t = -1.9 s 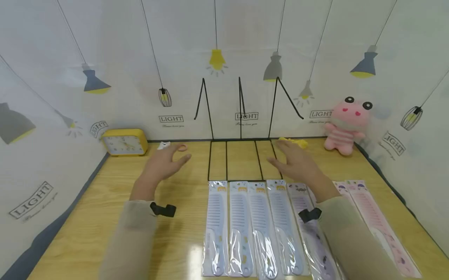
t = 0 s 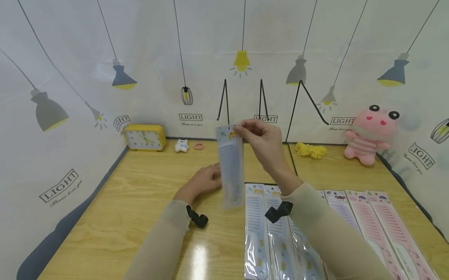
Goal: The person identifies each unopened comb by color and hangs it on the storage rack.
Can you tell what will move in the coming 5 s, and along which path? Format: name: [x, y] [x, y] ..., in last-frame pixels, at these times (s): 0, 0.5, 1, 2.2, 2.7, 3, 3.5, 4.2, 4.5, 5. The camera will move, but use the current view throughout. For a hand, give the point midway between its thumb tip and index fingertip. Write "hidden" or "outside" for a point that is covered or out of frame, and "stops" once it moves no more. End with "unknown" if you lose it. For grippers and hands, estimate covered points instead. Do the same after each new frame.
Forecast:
packaged blue comb: [232, 167] [226, 157] [226, 147] [225, 121] stops
packaged blue comb: [256, 232] [256, 232] [256, 232] [256, 232] [256, 232] [256, 232] [254, 233] [252, 228] [252, 225] [254, 215]
right hand: [236, 130] [226, 120] [226, 111] [241, 131] [250, 171] [254, 184] [253, 189] [254, 181] [257, 176] [261, 164]

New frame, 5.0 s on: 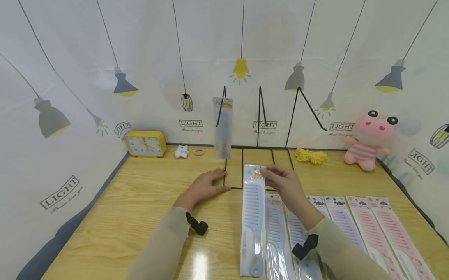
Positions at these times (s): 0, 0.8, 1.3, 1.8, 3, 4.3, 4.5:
packaged blue comb: [253, 220] [236, 175] [232, 168] [229, 162] [229, 141] [220, 129] [222, 130]
right hand: [260, 169] [238, 138] [230, 130] [226, 125] [226, 108] [233, 112] [238, 127]

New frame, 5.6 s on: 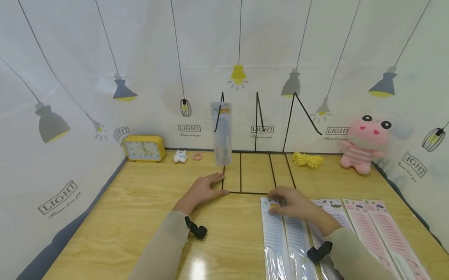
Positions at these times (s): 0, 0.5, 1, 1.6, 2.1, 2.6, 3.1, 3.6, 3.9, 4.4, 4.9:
packaged blue comb: [274, 245] [274, 245] [272, 242] [266, 231] [263, 212] [239, 178] [229, 171] [223, 167] [222, 167] [223, 162] [224, 159]
right hand: [266, 200] [268, 201] [270, 196] [272, 183] [269, 167] [243, 150] [233, 142] [223, 138] [222, 136] [221, 133] [222, 130]

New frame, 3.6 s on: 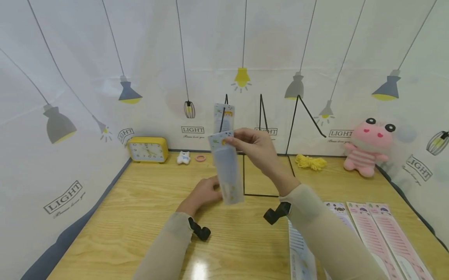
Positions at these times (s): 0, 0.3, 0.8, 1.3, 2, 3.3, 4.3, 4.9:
packaged blue comb: [227, 168] [225, 168] [226, 163] [226, 160] [226, 142] [227, 137] stops
right hand: [228, 139] [226, 138] [225, 134] [226, 131] [228, 117] [240, 140] [279, 171] [295, 198]

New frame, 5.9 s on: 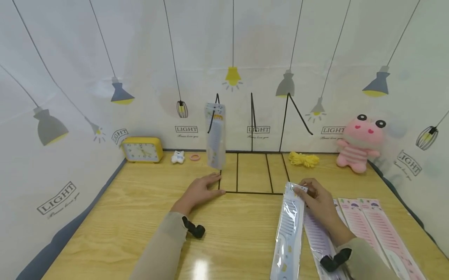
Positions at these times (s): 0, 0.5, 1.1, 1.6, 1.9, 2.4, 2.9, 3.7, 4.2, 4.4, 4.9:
packaged blue comb: [289, 233] [289, 234] [288, 229] [267, 206] [237, 185] [225, 171] [222, 165] [221, 147] [220, 147] [219, 145] [216, 144]
right hand: [293, 185] [293, 185] [296, 182] [270, 165] [228, 149] [213, 134] [213, 131] [217, 117] [217, 116] [218, 116] [222, 125]

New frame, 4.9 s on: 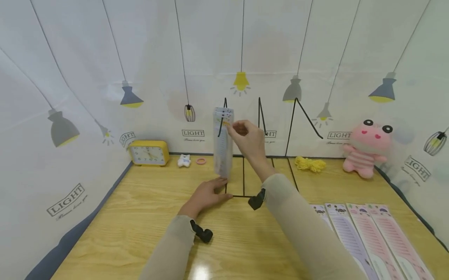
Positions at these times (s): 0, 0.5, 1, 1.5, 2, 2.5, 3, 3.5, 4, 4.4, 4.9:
packaged purple comb: [322, 214] [322, 214] [322, 214] [322, 214] [322, 214] [328, 245] [326, 244] [322, 238] [319, 236] [289, 203] [272, 171]
right hand: [231, 128] [252, 152] [294, 171] [310, 193] [311, 200] [314, 203] [314, 199] [320, 190] [316, 187] [294, 161] [275, 133]

